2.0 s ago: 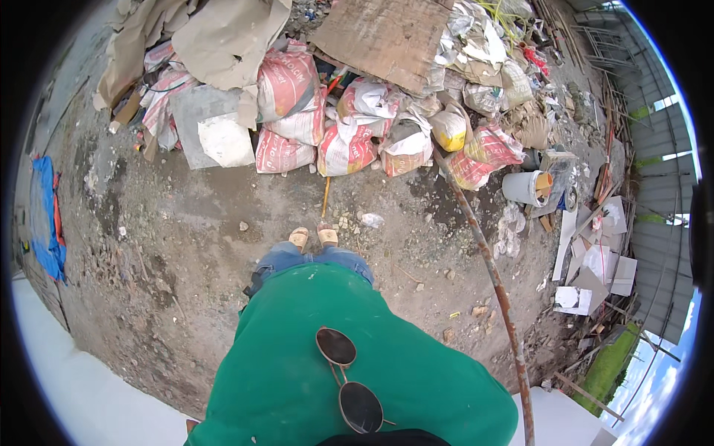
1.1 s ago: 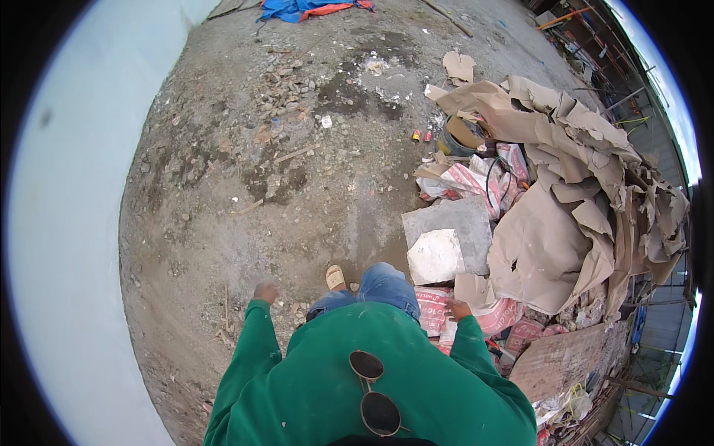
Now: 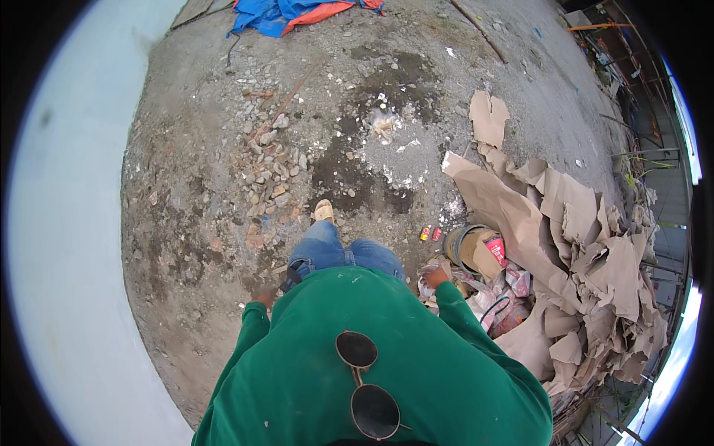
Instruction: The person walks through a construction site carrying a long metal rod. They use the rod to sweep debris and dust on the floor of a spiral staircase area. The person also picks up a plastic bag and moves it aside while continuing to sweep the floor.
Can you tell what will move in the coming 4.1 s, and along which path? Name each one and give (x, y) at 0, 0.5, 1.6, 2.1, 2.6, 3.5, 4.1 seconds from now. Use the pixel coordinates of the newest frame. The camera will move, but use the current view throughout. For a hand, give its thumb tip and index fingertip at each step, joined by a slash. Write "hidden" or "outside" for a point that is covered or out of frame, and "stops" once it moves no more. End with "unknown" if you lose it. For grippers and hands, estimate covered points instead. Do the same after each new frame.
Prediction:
left hand: (275, 290)/(275, 290) (244, 121)/(243, 130) outside outside outside outside outside
right hand: (421, 276)/(417, 274) (425, 194)/(422, 195) (410, 21)/(409, 26) outside outside outside outside

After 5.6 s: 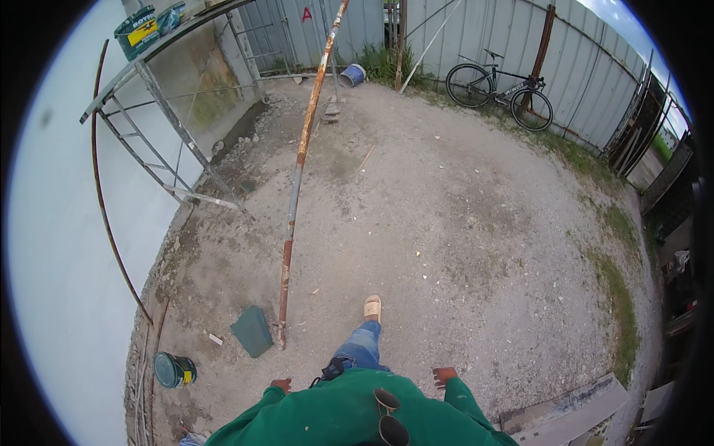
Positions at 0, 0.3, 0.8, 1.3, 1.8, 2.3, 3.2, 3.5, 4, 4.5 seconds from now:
left hand: (290, 375)/(289, 381) (321, 299)/(313, 308) (354, 171)/(346, 180) (362, 162)/(360, 173) (362, 98)/(359, 104) (356, 104)/(354, 111) (317, 69)/(320, 74) (313, 74)/(312, 79) (269, 62)/(269, 66) (264, 73)/(266, 78)
right hand: (433, 372)/(433, 373) (452, 332)/(451, 334) (448, 191)/(447, 198) (446, 127)/(447, 132) (449, 132)/(452, 138) (403, 53)/(403, 56) (350, 46)/(351, 49) (328, 45)/(330, 47) (311, 57)/(314, 58) (263, 52)/(263, 54)

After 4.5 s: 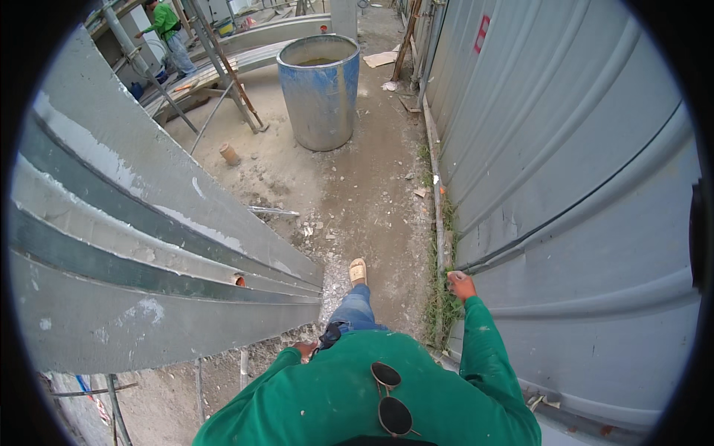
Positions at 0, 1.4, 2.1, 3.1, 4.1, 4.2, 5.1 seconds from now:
left hand: (318, 344)/(310, 351) (360, 97)/(356, 106) (347, 64)/(345, 71) (345, 26)/(342, 30) (364, 5)/(360, 9) (359, 7)/(355, 11) (340, 3)/(339, 6)
right hand: (447, 276)/(446, 276) (427, 107)/(430, 114) (393, 48)/(395, 52) (392, 47)/(393, 50) (400, 17)/(400, 19) (398, 15)/(399, 17) outside

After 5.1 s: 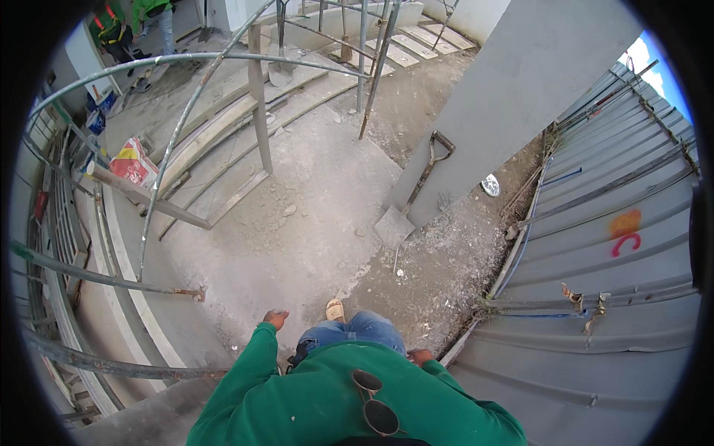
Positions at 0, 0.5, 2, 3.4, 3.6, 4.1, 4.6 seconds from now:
broom with a long wooden handle: hidden hidden (342, 21) (342, 21) (338, 17) (322, 32) (357, 25)
left hand: (287, 312)/(283, 313) (271, 242)/(267, 247) (418, 82)/(411, 83) (379, 12)/(370, 13) (356, 5)/(349, 9) outside/(315, 1) (368, 5)/(364, 6)
right hand: (408, 361)/(405, 354) (388, 277)/(386, 271) (435, 138)/(433, 142) (462, 74)/(461, 77) (456, 77)/(456, 80) (439, 77)/(438, 80) (420, 40)/(420, 43)

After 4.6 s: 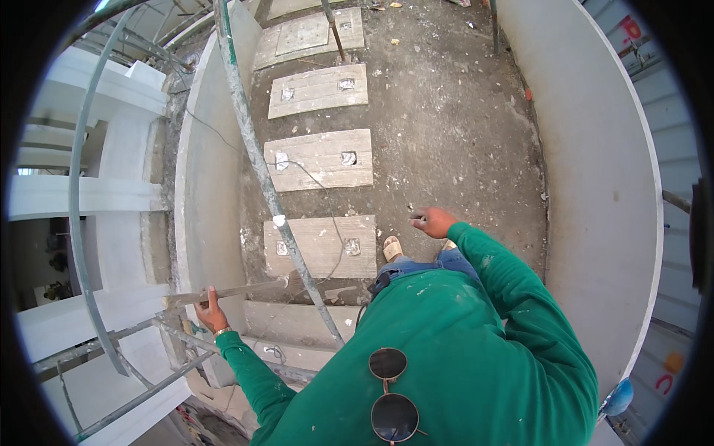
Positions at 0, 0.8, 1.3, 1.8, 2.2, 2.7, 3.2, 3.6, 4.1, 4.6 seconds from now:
broom with a long wooden handle: (251, 289) (391, 144) (472, 55) (497, 40) (493, 17) outside outside outside outside outside
left hand: (209, 290)/(206, 292) (225, 260)/(224, 250) (381, 81)/(370, 89) (367, 160)/(368, 179) (361, 40)/(357, 53) outside outside outside outside outside
right hand: (415, 225)/(416, 220) (395, 94)/(401, 107) (474, 25)/(484, 35) (495, 11)/(502, 17) outside outside outside outside outside outside

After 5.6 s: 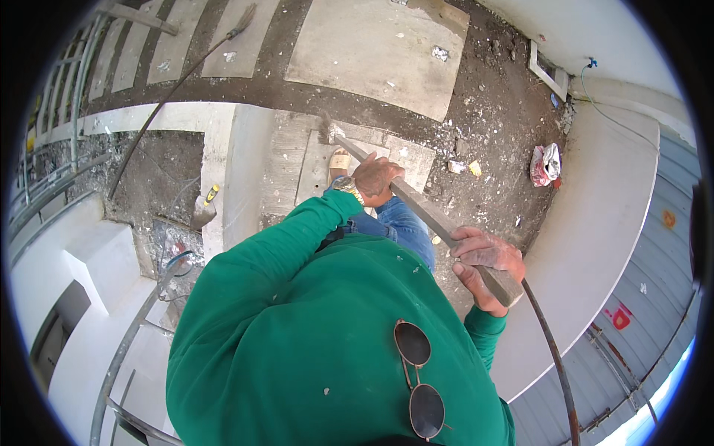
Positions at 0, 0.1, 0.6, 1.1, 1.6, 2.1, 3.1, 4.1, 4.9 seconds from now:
broom with a long wooden handle: (404, 192) (409, 188) (498, 226) (513, 214) (516, 217) (522, 222) (505, 253) (527, 235) (579, 187)
left hand: (388, 181)/(398, 174) (381, 173)/(391, 167) (478, 209)/(482, 208) (476, 189)/(482, 190) (486, 204)/(491, 209) (484, 207)/(487, 211) (475, 239)/(475, 242) (496, 222)/(498, 220) (585, 184)/(585, 180)
right hand: (458, 254)/(467, 250) (457, 245)/(466, 241) (521, 254)/(527, 254) (554, 267)/(560, 264) (545, 248)/(549, 248) (565, 266)/(571, 271) (539, 292)/(543, 296) (558, 265)/(560, 272) (468, 279)/(464, 279)

